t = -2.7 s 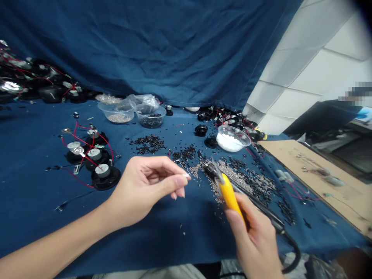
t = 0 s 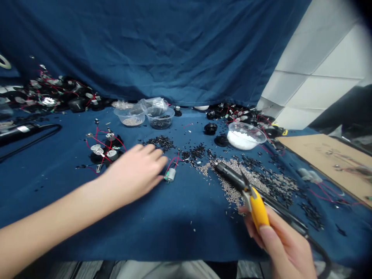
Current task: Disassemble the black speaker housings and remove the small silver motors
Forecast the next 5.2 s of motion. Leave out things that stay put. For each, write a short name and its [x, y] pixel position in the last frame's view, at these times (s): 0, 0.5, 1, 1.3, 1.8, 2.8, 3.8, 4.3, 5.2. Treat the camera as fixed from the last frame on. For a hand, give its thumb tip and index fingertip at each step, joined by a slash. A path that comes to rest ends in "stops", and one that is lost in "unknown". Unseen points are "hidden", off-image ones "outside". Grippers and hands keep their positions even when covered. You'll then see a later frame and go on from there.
yellow utility knife: [257, 208] [252, 214] [216, 239] [217, 238] [217, 234] [212, 249] [211, 250] [211, 249] [225, 229]
black speaker housing with motor and wires: hidden [132, 177] [158, 206] [156, 214] [155, 217] hidden [161, 233] [165, 232] [169, 205]
left hand: [163, 176]/[162, 168] [131, 191]/[135, 170] [145, 214]/[166, 188] [150, 200]/[170, 206] [147, 201]/[170, 217] [148, 215]/[177, 231] [143, 219]/[173, 228] [145, 222]/[174, 212] [152, 212]/[167, 196]
right hand: [254, 221]/[242, 211] [250, 232]/[240, 218] [220, 264]/[219, 231] [222, 265]/[221, 232] [223, 261]/[220, 227] [222, 274]/[218, 235] [224, 278]/[219, 237] [224, 278]/[218, 236] [227, 251]/[223, 224]

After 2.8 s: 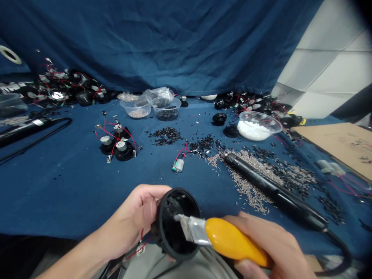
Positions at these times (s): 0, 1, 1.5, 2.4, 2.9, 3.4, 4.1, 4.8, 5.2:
yellow utility knife: [226, 239] [224, 239] [225, 239] [238, 220] [225, 229] [225, 230] [225, 230] [218, 221] [218, 216]
black speaker housing with motor and wires: [177, 223] [177, 223] [179, 223] [180, 195] [181, 203] [182, 204] [182, 204] [178, 193] [176, 192]
left hand: [160, 203]/[189, 220] [155, 207]/[184, 217] [158, 211]/[186, 201] [164, 201]/[177, 186] [177, 226]/[171, 200] [183, 234]/[178, 198] [181, 236]/[177, 201] [179, 218]/[171, 194] [166, 206]/[167, 193]
right hand: [237, 263]/[231, 225] [240, 268]/[232, 227] [240, 267]/[231, 226] [242, 241]/[235, 214] [231, 255]/[226, 220] [232, 256]/[227, 222] [229, 256]/[224, 221] [223, 243]/[217, 216] [223, 234]/[218, 210]

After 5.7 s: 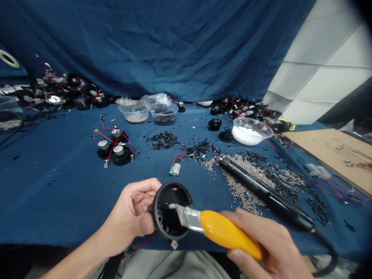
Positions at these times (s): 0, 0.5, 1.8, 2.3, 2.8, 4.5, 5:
yellow utility knife: [220, 229] [220, 233] [229, 196] [231, 195] [240, 199] stops
black speaker housing with motor and wires: [173, 210] [174, 214] hidden [107, 171] stops
small silver motor with red wires: [177, 168] [177, 168] [177, 168] [176, 166] [186, 152] [213, 142] [212, 143]
left hand: [151, 222]/[163, 207] [169, 226]/[164, 211] unknown
right hand: [230, 250]/[224, 220] [230, 253]/[224, 223] [231, 204]/[231, 194] [235, 203]/[234, 193] [181, 159]/[186, 163] [204, 148]/[205, 151] [204, 148]/[205, 153]

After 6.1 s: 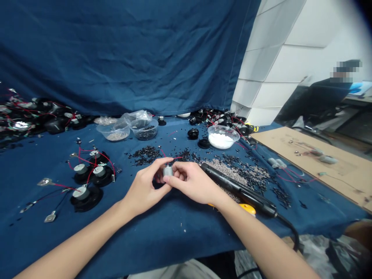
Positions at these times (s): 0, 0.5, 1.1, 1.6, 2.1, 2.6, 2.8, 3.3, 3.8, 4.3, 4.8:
yellow utility knife: [245, 208] [211, 200] [217, 198] [261, 183] [244, 163] [248, 170] stops
small silver motor with red wires: [168, 171] [158, 170] [161, 182] [164, 186] [167, 177] [156, 176] [156, 174] [160, 165] stops
left hand: [173, 179]/[173, 161] [162, 162]/[164, 155] [170, 168]/[172, 164] [173, 173]/[175, 170] [177, 180]/[173, 162] [163, 158]/[165, 161] [165, 160]/[164, 159] [167, 167]/[163, 161] stops
right hand: [165, 178]/[173, 182] [213, 204]/[214, 198] [213, 199]/[218, 195] [257, 169]/[246, 168] [239, 164]/[238, 158] [212, 139]/[209, 134] [209, 132]/[207, 132] [188, 162]/[185, 165] [182, 164]/[181, 165] [184, 161]/[183, 162] [180, 163]/[179, 165]

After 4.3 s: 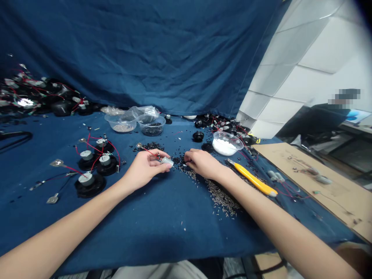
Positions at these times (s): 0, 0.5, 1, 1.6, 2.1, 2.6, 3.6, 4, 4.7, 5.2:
small silver motor with red wires: [167, 162] [167, 163] [169, 164] [173, 165] [173, 167] [174, 171] [174, 170] [175, 172] [173, 177] [174, 189]
left hand: [174, 166]/[169, 159] [174, 166]/[170, 159] [175, 166]/[170, 160] [180, 169]/[174, 161] [179, 170]/[174, 163] [183, 176]/[176, 170] [182, 174]/[179, 169] [184, 177]/[178, 171] [181, 183]/[178, 172] [177, 195]/[182, 172]
right hand: [189, 162]/[187, 163] [185, 163]/[184, 165] [176, 172]/[175, 177] [180, 173]/[183, 184] [180, 174]/[182, 185] [184, 175]/[185, 185] [184, 173]/[184, 183] [184, 174]/[183, 184] [188, 165]/[182, 178] [174, 173]/[175, 185]

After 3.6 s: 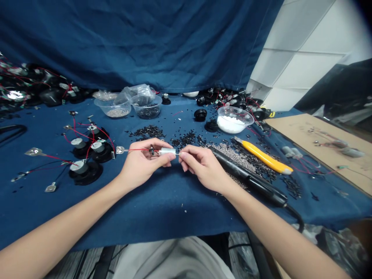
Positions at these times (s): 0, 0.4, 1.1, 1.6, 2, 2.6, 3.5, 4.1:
small silver motor with red wires: [168, 153] [169, 154] [168, 160] [171, 172] [174, 172] [173, 172] [172, 172] [169, 174]
left hand: [177, 155]/[174, 150] [179, 160]/[173, 153] [177, 165]/[173, 155] [174, 178]/[178, 154] [175, 178]/[182, 147] [167, 145]/[170, 141] [170, 157]/[177, 149] [178, 140]/[179, 140]
right hand: [180, 155]/[181, 166] [179, 155]/[180, 167] [183, 145]/[179, 161] [170, 156]/[172, 169] [168, 155]/[168, 166] [168, 149]/[166, 161] [175, 143]/[172, 153] [170, 156]/[165, 164]

